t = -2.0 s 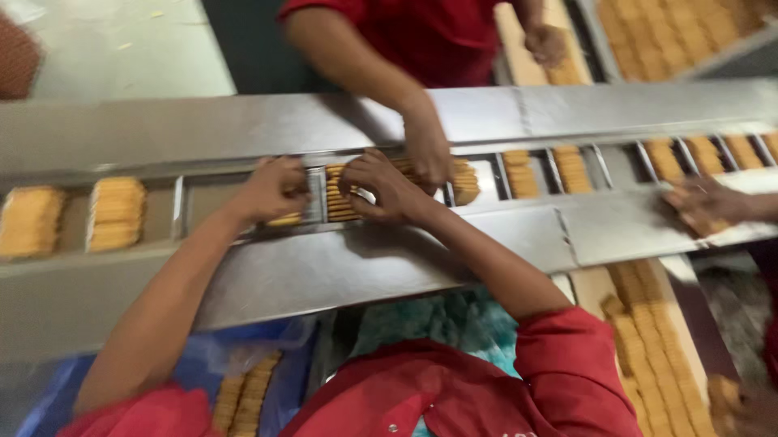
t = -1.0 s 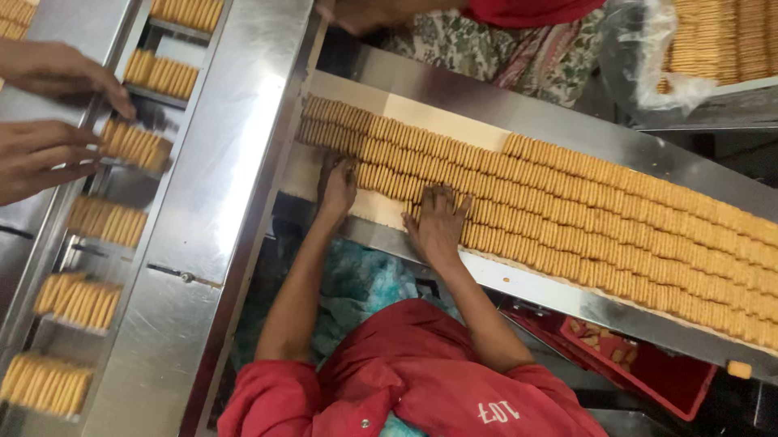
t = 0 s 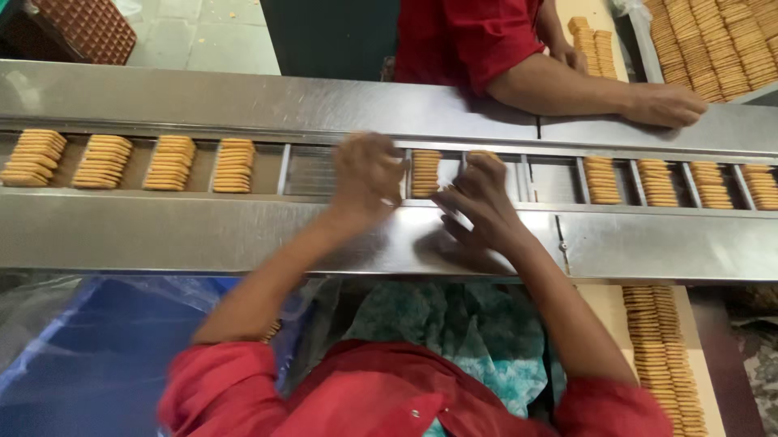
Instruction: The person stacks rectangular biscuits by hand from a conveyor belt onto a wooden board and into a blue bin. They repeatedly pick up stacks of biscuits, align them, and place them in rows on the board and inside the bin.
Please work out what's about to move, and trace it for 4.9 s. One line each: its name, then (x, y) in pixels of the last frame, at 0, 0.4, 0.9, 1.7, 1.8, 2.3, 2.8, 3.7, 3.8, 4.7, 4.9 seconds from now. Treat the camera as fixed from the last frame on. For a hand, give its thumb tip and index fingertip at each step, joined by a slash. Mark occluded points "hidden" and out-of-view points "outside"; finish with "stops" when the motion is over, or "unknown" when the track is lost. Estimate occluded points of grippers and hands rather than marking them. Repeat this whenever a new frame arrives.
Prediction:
stack of biscuits: (362, 152) (354, 183) hidden hidden hidden hidden hidden hidden hidden hidden hidden
stack of biscuits: hidden hidden (594, 350) (592, 389) (590, 383) (607, 392) (330, 153) hidden hidden hidden hidden
stack of biscuits: hidden hidden hidden hidden hidden hidden hidden (700, 398) (700, 398) (673, 385) (587, 291)
left hand: (396, 189)/(414, 163) (383, 174)/(385, 166) (540, 325)/(558, 289) (575, 348)/(589, 352) (575, 356)/(585, 354) (599, 417)/(614, 371) (368, 196)/(379, 174) (602, 369)/(651, 363) (605, 385)/(653, 383) (653, 395)/(665, 362) (572, 289)/(592, 247)
right hand: (443, 219)/(435, 197) (413, 172)/(415, 159) (608, 428)/(660, 434) (580, 422)/(621, 418) (577, 409)/(617, 399) (588, 388)/(629, 378) (400, 222)/(400, 196) (580, 385)/(635, 414) (590, 403)/outside (640, 386)/(684, 374) (569, 283)/(609, 259)

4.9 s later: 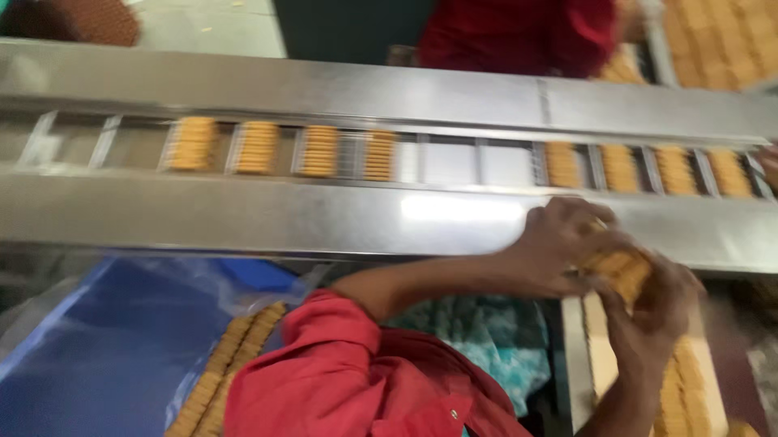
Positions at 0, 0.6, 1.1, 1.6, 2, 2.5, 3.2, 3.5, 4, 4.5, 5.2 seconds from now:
stack of biscuits: (614, 267) (154, 77) (293, 145) hidden hidden hidden hidden hidden hidden hidden hidden
stack of biscuits: hidden (282, 153) (347, 159) hidden hidden hidden hidden hidden hidden hidden hidden
stack of biscuits: hidden hidden hidden outside outside (589, 432) (497, 255) (218, 70) (255, 91) (284, 167) hidden
stack of biscuits: hidden hidden hidden hidden hidden hidden (553, 278) (345, 141) (314, 144) hidden hidden
left hand: (592, 288)/(616, 247) (185, 94)/(168, 60) (312, 178)/(306, 166) (408, 146)/(416, 116) (571, 405)/(617, 388) (557, 403)/(585, 396) (502, 272)/(520, 243) (250, 83)/(231, 48) (276, 120)/(281, 94) (309, 164)/(302, 157) (552, 391)/(593, 390)
right hand: (590, 281)/(633, 259) (270, 169)/(251, 142) (419, 166)/(412, 159) (522, 377)/(533, 365) outside outside (524, 292)/(550, 266) (343, 168)/(328, 137) (311, 137)/(308, 129) (465, 138)/(464, 132) (540, 414)/outside

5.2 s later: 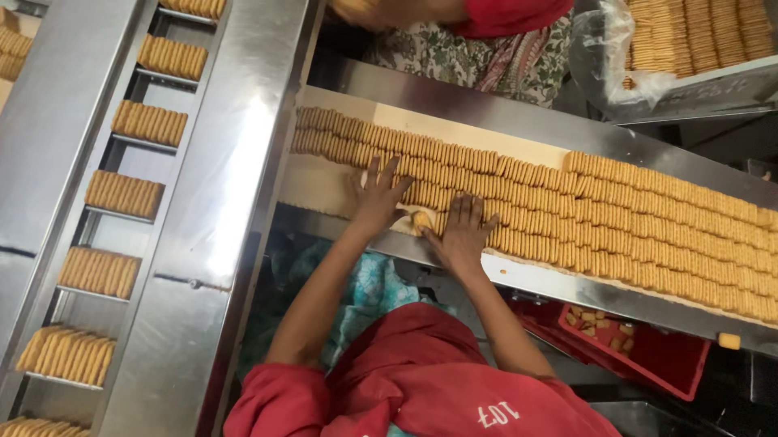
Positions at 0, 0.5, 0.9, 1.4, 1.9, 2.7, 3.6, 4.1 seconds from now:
stack of biscuits: (425, 194) (405, 197) (382, 202) outside (75, 362) hidden hidden hidden
stack of biscuits: hidden hidden hidden hidden hidden (434, 203) (423, 205) outside
left hand: (406, 213)/(411, 179) (399, 214)/(390, 189) (397, 204)/(371, 174) outside (127, 346)/(114, 333) (385, 206)/(387, 173) (433, 219)/(424, 188) (81, 388)/(36, 392)
right hand: (423, 227)/(461, 196) (408, 221)/(416, 186) (384, 226)/(375, 187) (111, 394)/(65, 392) (162, 263)/(164, 258) (453, 226)/(471, 198) (414, 219)/(417, 188) (151, 326)/(87, 342)

